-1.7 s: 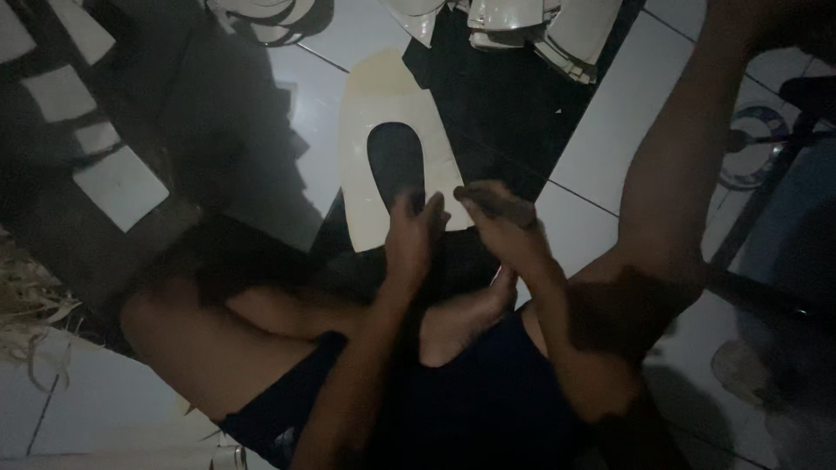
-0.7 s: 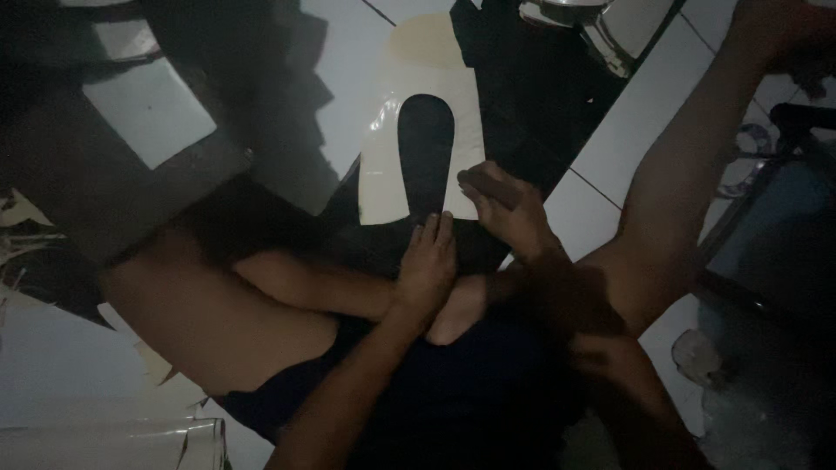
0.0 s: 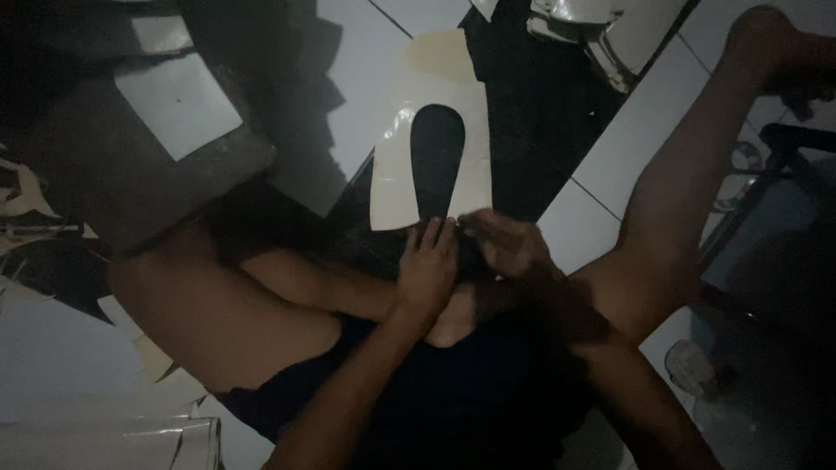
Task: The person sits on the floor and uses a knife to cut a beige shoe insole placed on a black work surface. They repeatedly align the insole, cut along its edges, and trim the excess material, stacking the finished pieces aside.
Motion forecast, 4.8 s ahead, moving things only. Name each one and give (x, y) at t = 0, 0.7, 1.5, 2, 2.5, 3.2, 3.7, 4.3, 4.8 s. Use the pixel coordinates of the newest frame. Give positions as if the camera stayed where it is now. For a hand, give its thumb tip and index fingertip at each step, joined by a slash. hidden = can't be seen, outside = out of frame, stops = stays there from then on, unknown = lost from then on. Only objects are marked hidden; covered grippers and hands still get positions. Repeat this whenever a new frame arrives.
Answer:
beige U-shaped shoe upper: (436, 98) (430, 95) (422, 105) (419, 99) (419, 96) (416, 89) (423, 89) (418, 94) (418, 96)
dark-handled hammer: (492, 231) (480, 224) (480, 247) (488, 224) (488, 220) (494, 136) (507, 145) (519, 143) (515, 159)
left hand: (449, 258)/(451, 230) (442, 246)/(451, 221) (443, 193)/(451, 176) (446, 201)/(455, 164) (451, 204)/(452, 167) (448, 195)/(452, 171) (464, 183)/(455, 185) (457, 183)/(465, 155) (455, 187)/(467, 151)
right hand: (479, 228)/(471, 210) (475, 234)/(455, 207) (468, 236)/(453, 215) (468, 228)/(452, 213) (474, 220)/(457, 200) (473, 145)/(472, 137) (482, 153)/(481, 142) (484, 147)/(485, 142) (495, 163)/(489, 155)

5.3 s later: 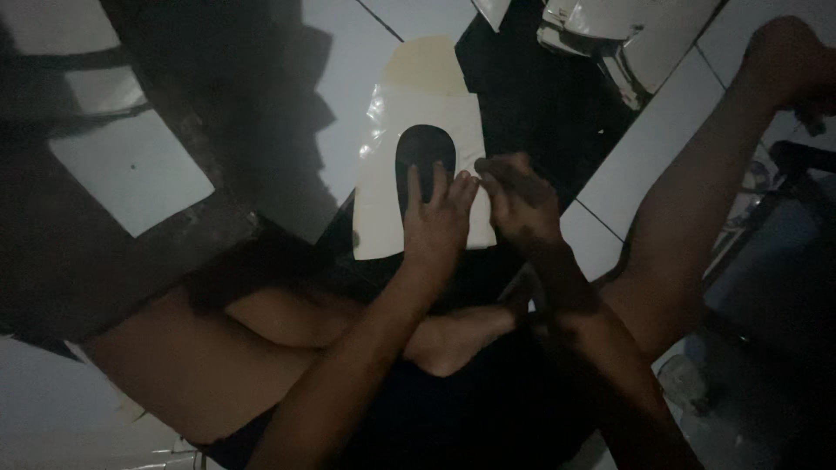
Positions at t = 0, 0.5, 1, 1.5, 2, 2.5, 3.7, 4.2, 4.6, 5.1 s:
beige U-shaped shoe upper: (425, 117) (419, 111) (419, 118) (427, 124) (469, 140) (481, 152) (691, 228) outside outside outside
dark-handled hammer: (513, 179) (500, 174) (499, 165) (515, 165) (520, 194) (571, 216) (584, 256) (584, 256) (584, 256) (569, 209)
left hand: (463, 213)/(476, 174) (453, 221)/(470, 189) (458, 220)/(471, 191) (457, 213)/(467, 173) (462, 223)/(470, 177) (398, 182)/(354, 143) (443, 200)/(447, 191) (425, 220)/(412, 182) (418, 232)/(406, 198) (446, 182)/(458, 148)
right hand: (491, 177)/(488, 164) (479, 177)/(469, 162) (479, 170)/(468, 153) (496, 167)/(490, 157) (503, 192)/(501, 178) (552, 232)/(557, 200) (540, 219)/(531, 202) (764, 66)/(771, 38) outside/(755, 2) (555, 244)/(543, 198)

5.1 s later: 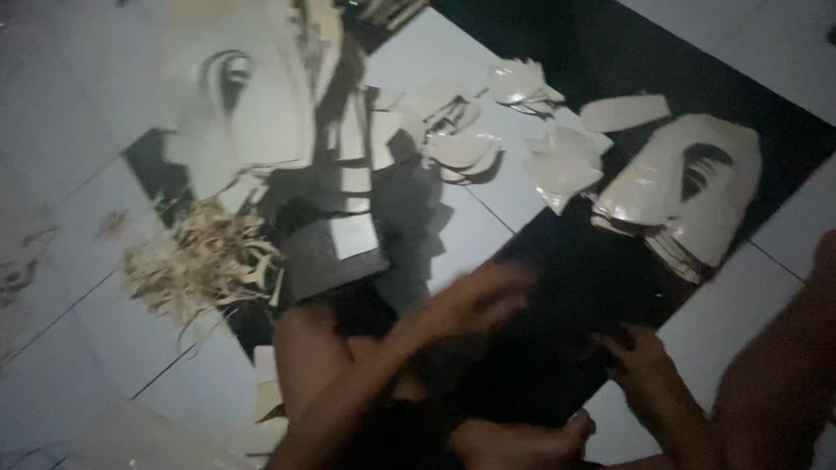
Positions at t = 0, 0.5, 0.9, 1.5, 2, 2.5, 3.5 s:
dark-handled hammer: (614, 342) (635, 346) (646, 379) (667, 374) (701, 365) hidden hidden
bundle of beige cut sheets: (238, 85) (259, 78) (261, 79) (241, 91) (297, 91) (290, 33) (257, 77)
left hand: (497, 296)/(506, 278) (240, 111)/(188, 99) (217, 86)/(201, 84) (289, 149)/(291, 139) (340, 189)/(332, 159) outside (246, 198)/(215, 148)
right hand: (610, 376)/(594, 335) (628, 373)/(616, 345) (652, 386)/(662, 374) (639, 333)/(645, 342) (386, 63)/(397, 48) (371, 86)/(371, 83) (380, 53)/(357, 46)

